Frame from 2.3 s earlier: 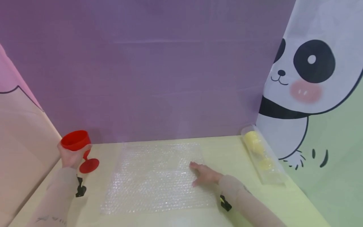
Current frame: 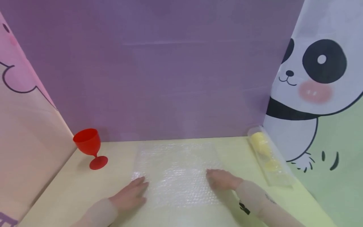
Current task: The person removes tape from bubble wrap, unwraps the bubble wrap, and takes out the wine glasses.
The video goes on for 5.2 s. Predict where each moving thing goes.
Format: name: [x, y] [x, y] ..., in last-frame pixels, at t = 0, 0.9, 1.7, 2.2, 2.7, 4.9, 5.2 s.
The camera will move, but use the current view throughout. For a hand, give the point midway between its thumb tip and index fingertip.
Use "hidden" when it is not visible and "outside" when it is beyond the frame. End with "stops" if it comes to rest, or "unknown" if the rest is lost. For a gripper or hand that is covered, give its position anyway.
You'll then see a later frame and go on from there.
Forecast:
clear bubble wrap sheet: [177, 175] [180, 165] stops
clear bubble wrap sheet: [268, 156] [268, 156] [268, 156] [268, 156] [268, 156] [258, 148] [247, 147]
yellow plastic wine glass: [264, 149] [264, 149] [264, 149] [264, 149] [264, 149] [255, 138] [243, 137]
left hand: [148, 190] [153, 180] [152, 180] [153, 180] [153, 180] [173, 186] [176, 185]
right hand: [210, 181] [211, 172] [219, 165] [272, 142] [278, 156] [265, 152] [252, 152]

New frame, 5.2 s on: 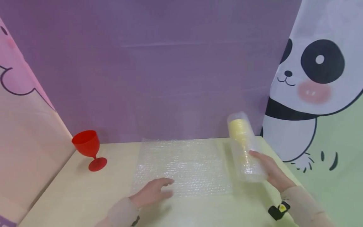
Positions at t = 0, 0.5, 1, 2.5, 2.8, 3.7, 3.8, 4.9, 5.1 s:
clear bubble wrap sheet: [246, 148] [219, 156] [198, 167] [182, 187] stops
yellow plastic wine glass: [242, 138] [215, 144] [195, 156] [180, 173] stops
left hand: [175, 186] [186, 175] [189, 168] [176, 184] [176, 184] [186, 169] stops
right hand: [251, 152] [225, 159] [205, 171] [188, 186] [189, 187] [189, 186] [189, 186] [184, 171] [185, 172]

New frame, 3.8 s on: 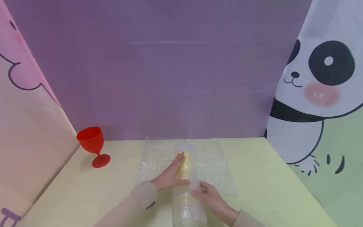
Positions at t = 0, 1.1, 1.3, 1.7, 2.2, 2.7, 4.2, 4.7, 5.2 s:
right hand: [192, 186] [187, 170] [189, 171] [188, 172] [189, 172] [189, 171] [191, 169] [196, 170] [210, 171]

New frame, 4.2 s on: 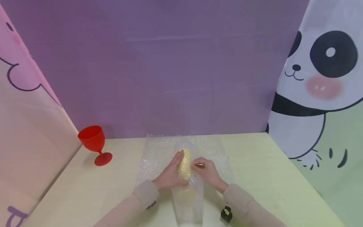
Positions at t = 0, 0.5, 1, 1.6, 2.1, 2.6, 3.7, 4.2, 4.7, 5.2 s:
clear bubble wrap sheet: [187, 184] [189, 184] [192, 183] [195, 184] [194, 184] [193, 184] [190, 185] [191, 185] [188, 185] [186, 184]
yellow plastic wine glass: [185, 169] [185, 169] [185, 169] [186, 169] [185, 169] [183, 169] [177, 169] stops
right hand: [192, 166] [197, 166] [211, 167] [217, 177] [202, 181] stops

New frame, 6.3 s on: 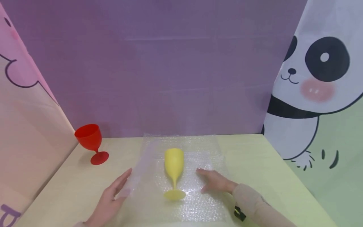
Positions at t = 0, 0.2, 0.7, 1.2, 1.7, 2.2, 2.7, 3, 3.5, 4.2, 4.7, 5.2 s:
left hand: [132, 179] [129, 180] [120, 179] [109, 183] [105, 194] [124, 190] [145, 183] [142, 181] [138, 179] [150, 157] [174, 157] [177, 157]

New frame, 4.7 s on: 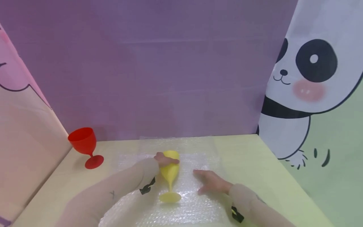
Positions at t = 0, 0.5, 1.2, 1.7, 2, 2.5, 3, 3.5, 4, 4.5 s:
yellow plastic wine glass: [170, 172] [172, 171] [168, 171] [164, 165] [158, 162] [141, 162] [102, 153] [79, 156] [70, 163] hidden
left hand: [170, 159] [173, 159] [171, 160] [166, 153] [160, 149] [142, 149] [101, 142] [78, 147] [69, 153] unknown

